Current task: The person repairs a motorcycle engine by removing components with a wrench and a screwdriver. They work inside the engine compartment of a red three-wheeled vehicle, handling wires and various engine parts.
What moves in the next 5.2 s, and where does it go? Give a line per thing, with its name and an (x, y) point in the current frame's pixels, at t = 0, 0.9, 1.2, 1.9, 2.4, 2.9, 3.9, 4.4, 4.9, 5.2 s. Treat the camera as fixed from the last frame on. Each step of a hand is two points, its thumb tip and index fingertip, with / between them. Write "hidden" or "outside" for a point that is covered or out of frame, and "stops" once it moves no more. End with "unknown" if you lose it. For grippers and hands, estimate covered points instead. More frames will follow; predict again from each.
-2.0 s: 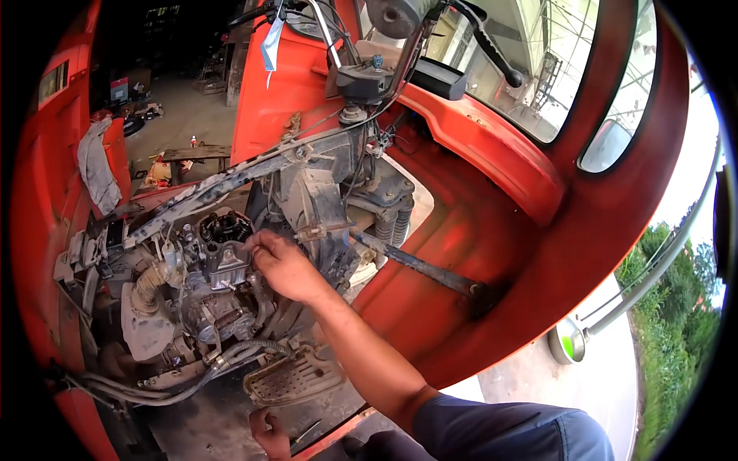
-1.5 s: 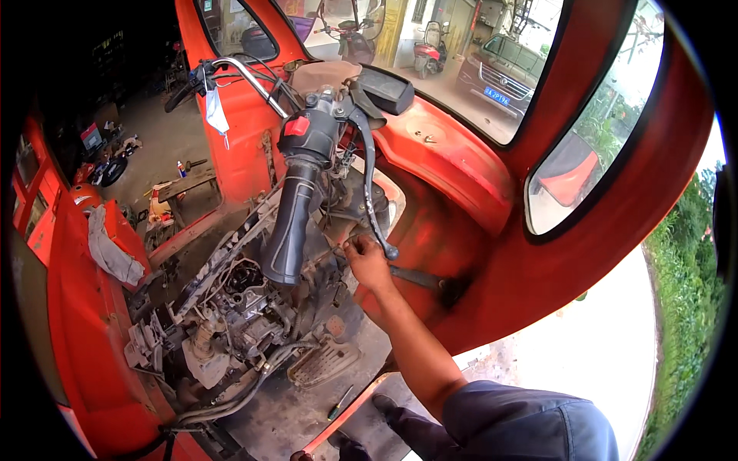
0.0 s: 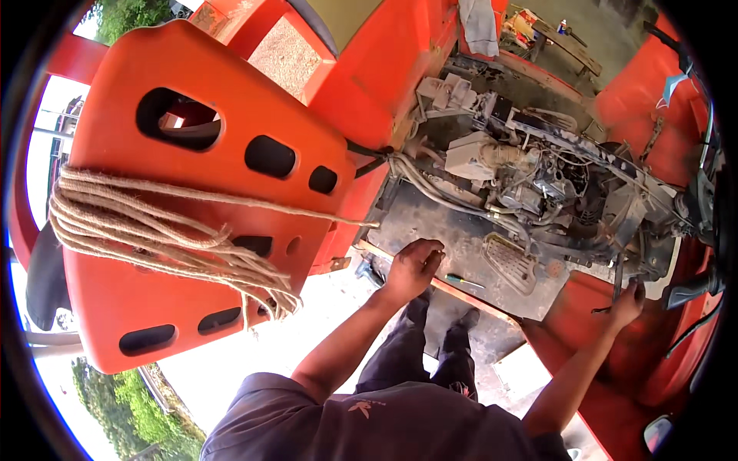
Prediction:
silver wrench: (603, 310) (485, 320) (468, 307) (438, 267) stops
left hand: (436, 256)/(437, 249) (385, 243)/(384, 237) (474, 315)/(478, 303) (431, 270)/(429, 270) stops
right hand: (637, 281)/(638, 279) (495, 290)/(494, 287) (478, 279)/(476, 280) (542, 193)/(543, 188) (535, 171)/(536, 167) (535, 168)/(536, 163) (543, 226)/(544, 219) (579, 211)/(588, 213) (572, 196)/(574, 199) (572, 194)/(576, 194)

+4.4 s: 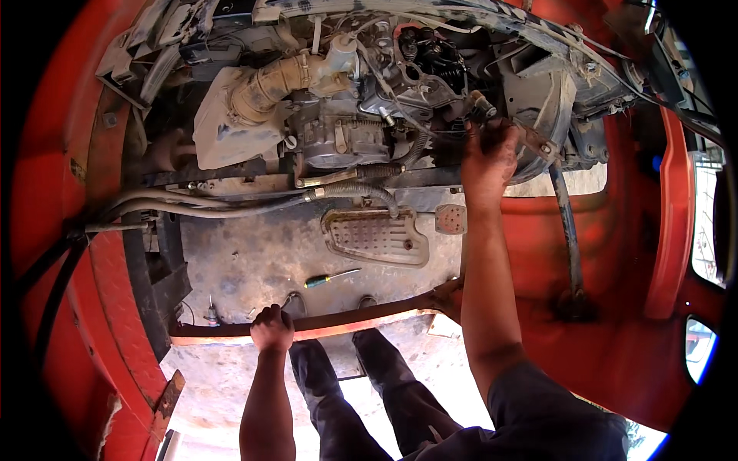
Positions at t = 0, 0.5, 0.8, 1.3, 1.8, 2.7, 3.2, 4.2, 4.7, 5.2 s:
silver wrench: (285, 304) (285, 306) (286, 304) (286, 306) (285, 307) (270, 305) (267, 306) (257, 337) (266, 339) (278, 330)
left hand: (282, 313)/(277, 316) (281, 314)/(277, 317) (281, 314)/(278, 318) (283, 315)/(279, 319) (281, 315)/(278, 318) (268, 313)/(264, 318) (269, 317)/(265, 323) (259, 331)/(252, 335) (276, 332)/(261, 345) (285, 324)/(274, 333)
right hand: (471, 124)/(490, 122) (447, 104)/(450, 108) (450, 100)/(456, 98) (435, 96)/(443, 98) (433, 97)/(448, 103) (385, 307)/(386, 305) (385, 302)/(386, 287) (380, 164)/(392, 152) (350, 123)/(358, 113) (378, 146)/(383, 139)

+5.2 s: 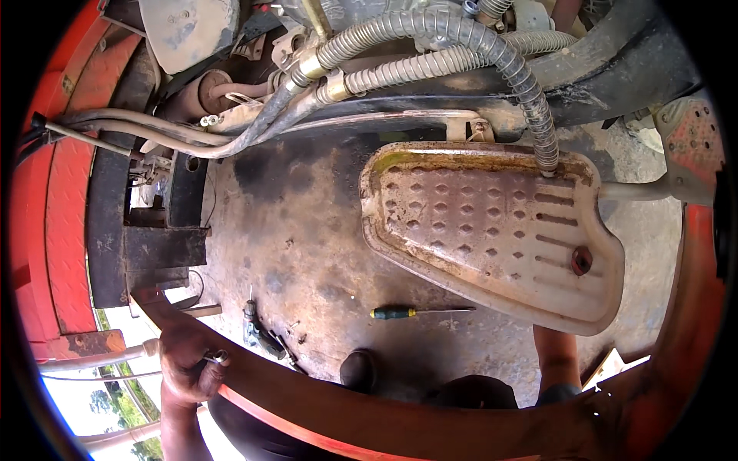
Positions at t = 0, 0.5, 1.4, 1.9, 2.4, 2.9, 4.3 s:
silver wrench: (214, 358) (249, 333) (203, 253) (200, 230) (169, 246) (168, 252) (172, 265)
left hand: (227, 356)/(211, 359) (249, 345)/(237, 340) (192, 270)/(231, 279) (186, 245)/(224, 256) (165, 263)/(192, 277) (171, 275)/(187, 282) (179, 286)/(186, 290)
right hand: (513, 101)/(519, 93) (531, 361)/(532, 352) unknown

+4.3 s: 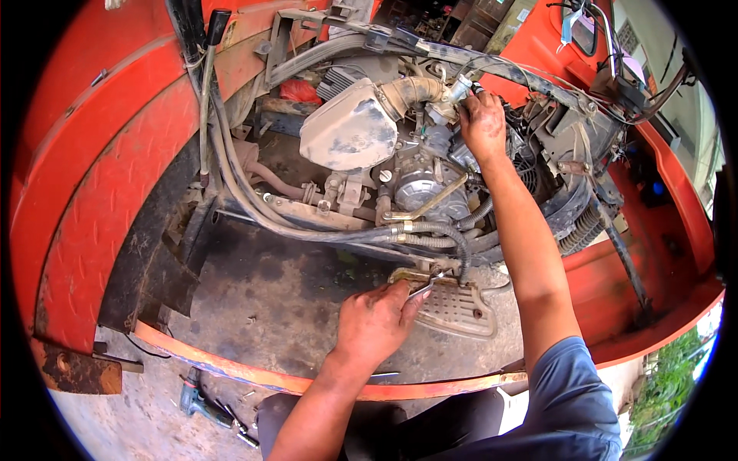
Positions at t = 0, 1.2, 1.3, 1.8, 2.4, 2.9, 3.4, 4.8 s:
right hand: (463, 110)/(468, 106) (462, 112)/(466, 102) (463, 112)/(468, 102) (461, 112)/(466, 103) (462, 109)/(470, 100) (462, 112)/(469, 103) (460, 126)/(465, 107) (459, 124)/(467, 112)

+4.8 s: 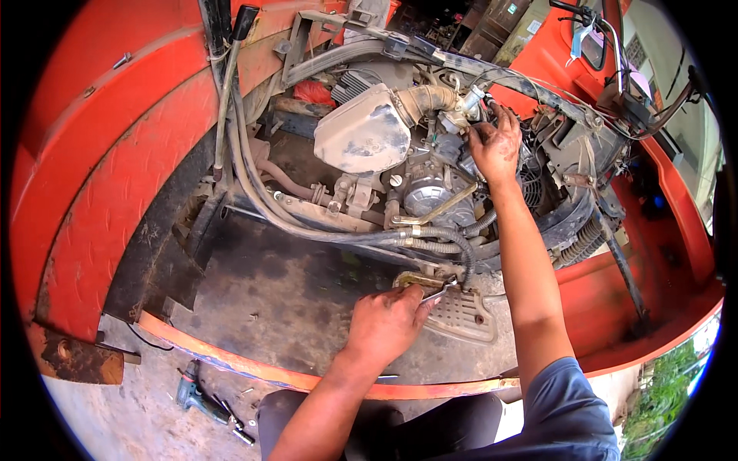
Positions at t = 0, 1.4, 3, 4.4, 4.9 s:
silver wrench: (435, 294) (435, 294) (509, 171) (484, 121) (502, 123)
left hand: (430, 303)/(413, 301) (431, 304)/(415, 302) (432, 325)/(428, 315) stops
right hand: (470, 133)/(479, 121) (478, 119)/(481, 112) (510, 170)/(509, 172) (478, 144)/(478, 152) (504, 122)/(504, 129)

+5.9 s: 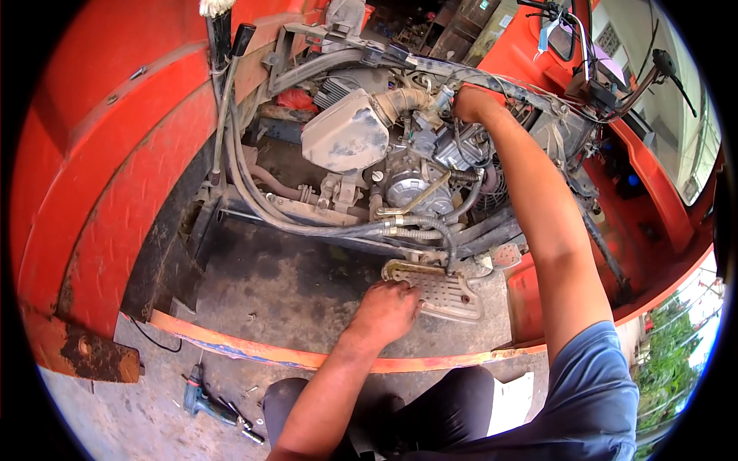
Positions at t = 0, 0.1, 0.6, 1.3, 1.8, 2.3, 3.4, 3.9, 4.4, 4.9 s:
silver wrench: (457, 97) (456, 100) (453, 115) (466, 103) (465, 109) (464, 114) (456, 113) (454, 112) (458, 100) (452, 112)
left hand: (420, 303)/(411, 298) (422, 304)/(414, 299) (420, 304)/(412, 298) (421, 306)/(411, 302) (417, 308)/(408, 303) (421, 313)/(412, 308) (414, 318)/(404, 308) (409, 316)/(400, 307) (408, 318)/(398, 310) (410, 321)/(399, 314)
right hand: (463, 111)/(462, 110) (469, 113)/(466, 112) (433, 130)/(431, 137) (459, 120)/(460, 119) (463, 113)/(469, 114) (441, 130)/(445, 134) (439, 139)/(446, 141) (441, 129)/(446, 130) (458, 119)/(463, 118) (446, 121)/(452, 126)

